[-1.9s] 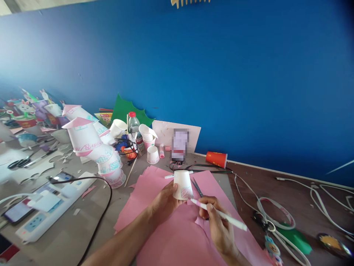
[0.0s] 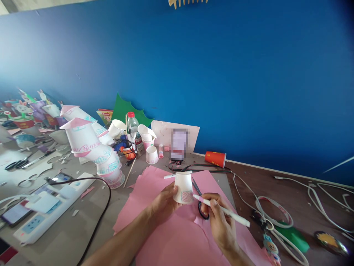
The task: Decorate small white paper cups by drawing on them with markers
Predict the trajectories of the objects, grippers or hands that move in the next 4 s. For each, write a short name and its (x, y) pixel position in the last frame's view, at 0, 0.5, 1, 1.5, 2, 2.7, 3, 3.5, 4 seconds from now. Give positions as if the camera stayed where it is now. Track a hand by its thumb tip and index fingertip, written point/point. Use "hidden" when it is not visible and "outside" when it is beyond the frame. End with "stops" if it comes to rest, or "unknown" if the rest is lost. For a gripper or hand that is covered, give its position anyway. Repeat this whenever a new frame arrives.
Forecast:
small white paper cup with pink drawing: (184, 188) (184, 188) (184, 188) (184, 189) (184, 189) (183, 186) (180, 184) stops
white marker with pink tip: (221, 210) (222, 208) (220, 209) (219, 211) (218, 211) (221, 207) (212, 211) (212, 215) (213, 212)
left hand: (179, 186)/(190, 185) (179, 186)/(190, 185) (180, 186)/(191, 186) (181, 186)/(192, 186) (181, 187)/(191, 187) (177, 182)/(186, 184) (175, 179)/(187, 183) (177, 182)/(186, 176) (175, 179)/(181, 172)
right hand: (212, 199)/(202, 199) (213, 198)/(204, 198) (212, 199)/(202, 199) (211, 200)/(201, 200) (210, 201)/(200, 200) (212, 195)/(205, 186) (204, 202)/(199, 191) (202, 205)/(197, 198) (204, 201)/(197, 199)

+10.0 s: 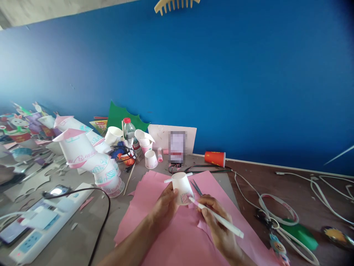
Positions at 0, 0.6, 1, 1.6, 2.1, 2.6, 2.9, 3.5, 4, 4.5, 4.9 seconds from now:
white marker with pink tip: (216, 216) (219, 215) (214, 216) (217, 216) (212, 219) (218, 217) (215, 216) (217, 216) (211, 218) stops

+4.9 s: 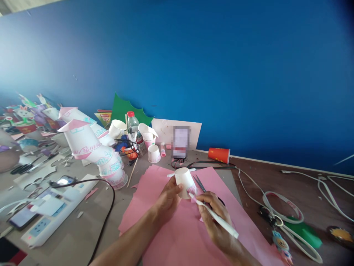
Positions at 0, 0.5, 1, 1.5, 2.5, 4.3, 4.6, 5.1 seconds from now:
white marker with pink tip: (213, 215) (225, 207) (221, 205) (218, 214) (216, 215) hidden hidden (211, 210)
left hand: (184, 185)/(187, 172) (182, 182)/(186, 171) (177, 177)/(186, 178) (180, 178)/(187, 180) (180, 179)/(188, 179) (174, 175)/(188, 179) (175, 175)/(187, 180) (179, 180)/(185, 181)
right hand: (201, 204)/(196, 203) (215, 194)/(208, 189) (212, 196)/(207, 185) (209, 210)/(200, 193) (204, 205)/(197, 200) unknown

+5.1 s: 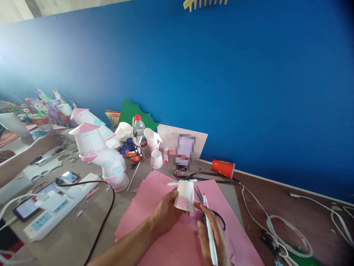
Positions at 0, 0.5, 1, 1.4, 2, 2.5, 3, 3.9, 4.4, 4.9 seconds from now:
white marker with pink tip: (210, 228) (223, 235) (221, 237) (218, 237) (220, 234) (221, 230) (223, 228) stops
right hand: (199, 223)/(200, 206) (214, 229)/(205, 209) (209, 225)/(199, 219) (206, 224)/(197, 218) (206, 221)/(198, 219) (207, 219)/(200, 215) (211, 216)/(202, 217) (210, 215)/(202, 215) (209, 215)/(203, 216) (209, 215)/(201, 213)

